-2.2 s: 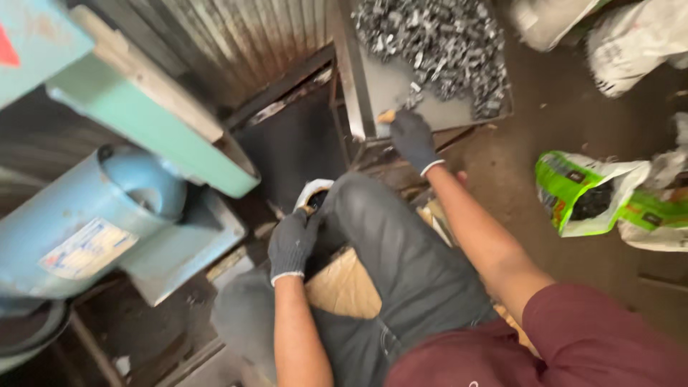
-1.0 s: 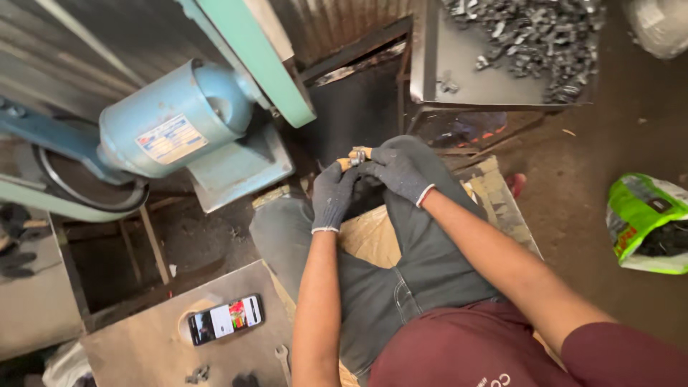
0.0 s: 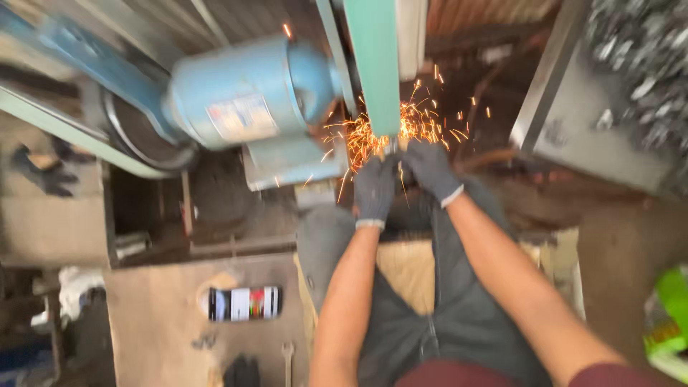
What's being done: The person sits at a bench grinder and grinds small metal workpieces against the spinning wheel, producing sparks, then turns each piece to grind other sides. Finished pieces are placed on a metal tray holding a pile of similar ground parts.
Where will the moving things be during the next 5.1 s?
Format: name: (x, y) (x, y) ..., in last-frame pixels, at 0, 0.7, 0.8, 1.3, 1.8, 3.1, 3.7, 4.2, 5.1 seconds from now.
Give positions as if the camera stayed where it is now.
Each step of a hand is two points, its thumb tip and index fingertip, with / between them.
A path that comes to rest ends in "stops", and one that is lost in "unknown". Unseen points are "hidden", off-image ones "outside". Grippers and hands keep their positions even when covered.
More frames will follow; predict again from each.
small metal workpiece: (393, 146) (400, 162) (402, 157) (391, 147) (405, 156) (401, 136) hidden hidden hidden
small metal workpiece: (555, 131) (555, 131) (555, 131) (555, 131) (555, 131) (555, 131) (560, 126) (420, 187) (389, 147)
left hand: (392, 160)/(390, 158) (399, 163)/(394, 153) (399, 164)/(397, 156) (389, 152)/(387, 162) (393, 158)/(396, 151) (396, 150)/(392, 145) (436, 170)/(430, 161) (413, 191)/(410, 182) (387, 157)/(382, 170)
right hand: (397, 156)/(396, 154) (409, 163)/(412, 150) (411, 162)/(409, 152) (401, 141)/(405, 145) (412, 170)/(405, 155) (409, 136)/(402, 132) (550, 127)/(556, 114) (418, 189)/(417, 167) (390, 151)/(391, 154)

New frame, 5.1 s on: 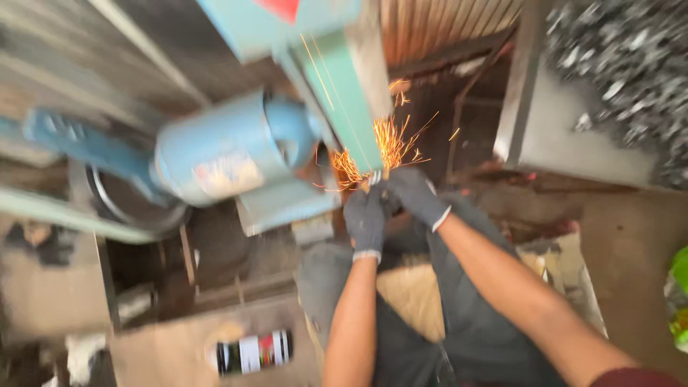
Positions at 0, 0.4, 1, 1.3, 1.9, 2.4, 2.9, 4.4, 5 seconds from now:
small metal workpiece: (376, 176) (392, 172) (392, 187) (386, 187) (382, 175) (386, 181) (395, 187) (387, 165) hidden
small metal workpiece: (584, 123) (584, 123) (584, 123) (584, 123) (584, 123) (584, 123) (584, 123) (584, 123) (514, 154)
left hand: (377, 186)/(374, 198) (386, 183)/(387, 185) (389, 194)/(386, 183) (384, 187)/(384, 191) (380, 183)/(381, 191) (384, 186)/(380, 195) (383, 185)/(386, 182) (386, 175)/(385, 187) (409, 205)/(397, 203)
right hand: (378, 179)/(381, 181) (394, 176)/(390, 175) (399, 190)/(398, 178) (394, 183)/(396, 193) (392, 170)/(394, 173) (398, 184)/(397, 179) (403, 185)/(400, 173) (398, 160)/(396, 164) (553, 129)/(556, 117)

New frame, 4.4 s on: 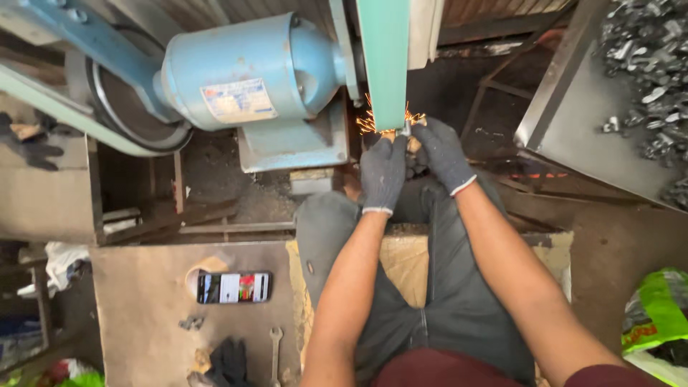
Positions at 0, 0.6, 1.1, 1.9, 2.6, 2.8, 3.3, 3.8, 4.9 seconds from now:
small metal workpiece: (612, 125) (535, 143) (474, 157) (396, 150) (392, 134) (408, 125) (403, 146) (390, 125) (394, 138)
left hand: (401, 139)/(396, 151) (417, 175)/(405, 170) (434, 187)/(431, 169) (395, 161)/(390, 159) (393, 146)/(386, 152) (399, 136)/(395, 137) (402, 146)/(397, 133) (389, 131)/(386, 137) (387, 141)/(377, 149)
right hand: (416, 126)/(413, 131) (584, 125)/(590, 113) (489, 159)/(496, 133) (401, 161)/(395, 151) (401, 144)/(397, 137) (410, 131)/(406, 131) (411, 146)/(411, 134) (403, 127)/(400, 128) (404, 142)/(398, 147)

